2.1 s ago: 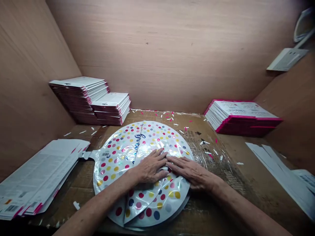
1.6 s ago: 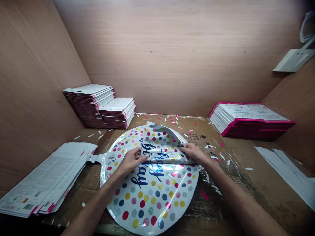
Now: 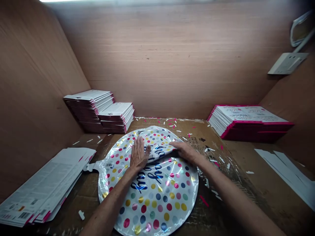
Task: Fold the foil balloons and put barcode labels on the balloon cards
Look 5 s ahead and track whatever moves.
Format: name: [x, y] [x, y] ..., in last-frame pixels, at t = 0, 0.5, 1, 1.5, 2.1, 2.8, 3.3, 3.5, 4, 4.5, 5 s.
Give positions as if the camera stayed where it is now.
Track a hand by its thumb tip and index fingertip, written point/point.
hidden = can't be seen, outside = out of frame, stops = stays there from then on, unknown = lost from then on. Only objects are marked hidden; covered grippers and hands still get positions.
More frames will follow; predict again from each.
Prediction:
polka-dot birthday foil balloon: [158, 144] [220, 121] [192, 150] [162, 162] [163, 168] [154, 179] [146, 187] [147, 170] [150, 169] [156, 171] [158, 180]
left hand: [149, 146]/[142, 138] [161, 139]/[154, 137] [183, 163]/[187, 169] [145, 148]/[141, 147] [164, 158]/[156, 147] [130, 206]/[149, 186] [135, 196]/[142, 189] [130, 183]/[134, 178] [144, 171]/[143, 160] [137, 167]/[144, 160] [143, 188]/[152, 175]
right hand: [180, 146]/[173, 144] [235, 122]/[236, 129] [214, 176]/[210, 157] [181, 196]/[173, 185] [167, 196]/[160, 189] [159, 201]/[153, 191] [168, 189]/[157, 181] [167, 169]/[162, 170] [168, 163]/[169, 169] [150, 182]/[149, 180] [173, 181]/[170, 182]

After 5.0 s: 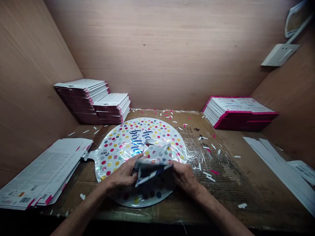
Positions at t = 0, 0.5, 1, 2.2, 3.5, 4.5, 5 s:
polka-dot birthday foil balloon: [155, 165] [154, 155] [149, 172] [179, 195] [159, 181] [167, 180] [157, 185]
white balloon card sleeve: [39, 172] [39, 172] [39, 172] [142, 159] [145, 143] [155, 146] [146, 151]
left hand: [140, 173]/[149, 162] [144, 157]/[141, 150] [143, 152]/[143, 150] [118, 163]/[127, 159] [143, 161]/[145, 167] [151, 164]/[151, 163] [127, 163]/[157, 153]
right hand: [169, 166]/[166, 167] [162, 149]/[165, 147] [148, 164]/[150, 157] [176, 176]/[176, 182] [161, 159]/[163, 163] [169, 192]/[165, 174] [158, 193]/[149, 180]

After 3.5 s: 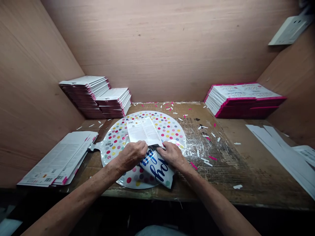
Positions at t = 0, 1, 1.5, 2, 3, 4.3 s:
polka-dot birthday foil balloon: [157, 167] [163, 163] [154, 167] [154, 160] hidden hidden
white balloon card sleeve: [144, 132] [152, 134] [144, 138] [153, 149] [173, 174] [174, 162]
left hand: [142, 148]/[144, 153] [149, 150]/[149, 150] [127, 149]/[155, 140] [142, 148]/[162, 148] [175, 171]/[179, 158] [170, 178]/[162, 168]
right hand: [159, 147]/[162, 150] [166, 173]/[161, 158] [154, 174]/[147, 163] [155, 178]/[148, 169] [175, 185]/[175, 184] [181, 197]/[180, 182]

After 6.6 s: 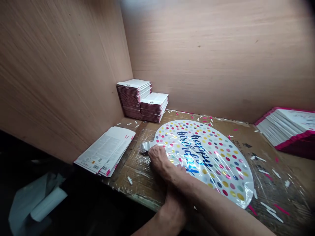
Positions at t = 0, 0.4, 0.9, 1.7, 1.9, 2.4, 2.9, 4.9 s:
polka-dot birthday foil balloon: [201, 159] [203, 164] [190, 165] [196, 171] [198, 173] [189, 166] [182, 157] [186, 144]
left hand: [199, 197]/[197, 180] [150, 150]/[147, 147] [152, 139]/[154, 136] [195, 157]/[186, 143] [192, 156]/[184, 142] [183, 151]/[178, 139] [170, 180]/[166, 186] unknown
right hand: [151, 156]/[153, 151] [162, 147]/[162, 151] [172, 142]/[174, 146] [206, 151]/[209, 161] [213, 155]/[217, 167] [199, 162]/[198, 149] [191, 163]/[192, 151] [209, 144]/[207, 152]

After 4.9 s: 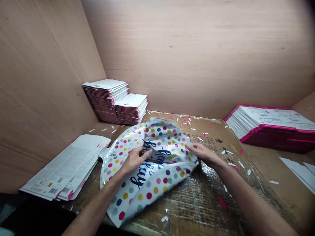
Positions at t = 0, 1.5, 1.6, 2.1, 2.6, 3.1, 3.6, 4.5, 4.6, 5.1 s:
polka-dot birthday foil balloon: [165, 147] [163, 145] [164, 145] [207, 146] [204, 147] [201, 149] [163, 171] [156, 167] [156, 166] [157, 170]
right hand: [185, 147]/[185, 154] [183, 159]/[175, 149] [183, 156]/[175, 148] [229, 140]/[224, 142] unknown

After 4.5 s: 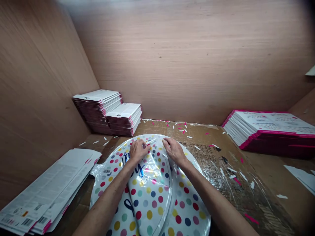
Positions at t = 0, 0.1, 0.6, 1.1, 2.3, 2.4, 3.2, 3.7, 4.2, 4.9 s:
polka-dot birthday foil balloon: [150, 184] [150, 181] [151, 187] [164, 194] [166, 204] [163, 212] [167, 201] [166, 182] [162, 171] [159, 199]
left hand: [149, 145]/[146, 146] [149, 144]/[146, 146] [148, 151]/[146, 148] [146, 157]/[147, 160] [150, 224]/[144, 221] [145, 181]/[142, 179] [156, 208]/[152, 222] [145, 201]/[151, 186] [148, 178]/[147, 167] [142, 191]/[164, 183]
right hand: [164, 142]/[162, 143] [158, 139]/[159, 140] [158, 150]/[161, 150] [167, 152]/[167, 155] [178, 155]/[179, 159] [175, 159]/[176, 162] outside/[171, 199] [183, 185]/[178, 188] [172, 165]/[179, 172] [172, 219]/[165, 212]

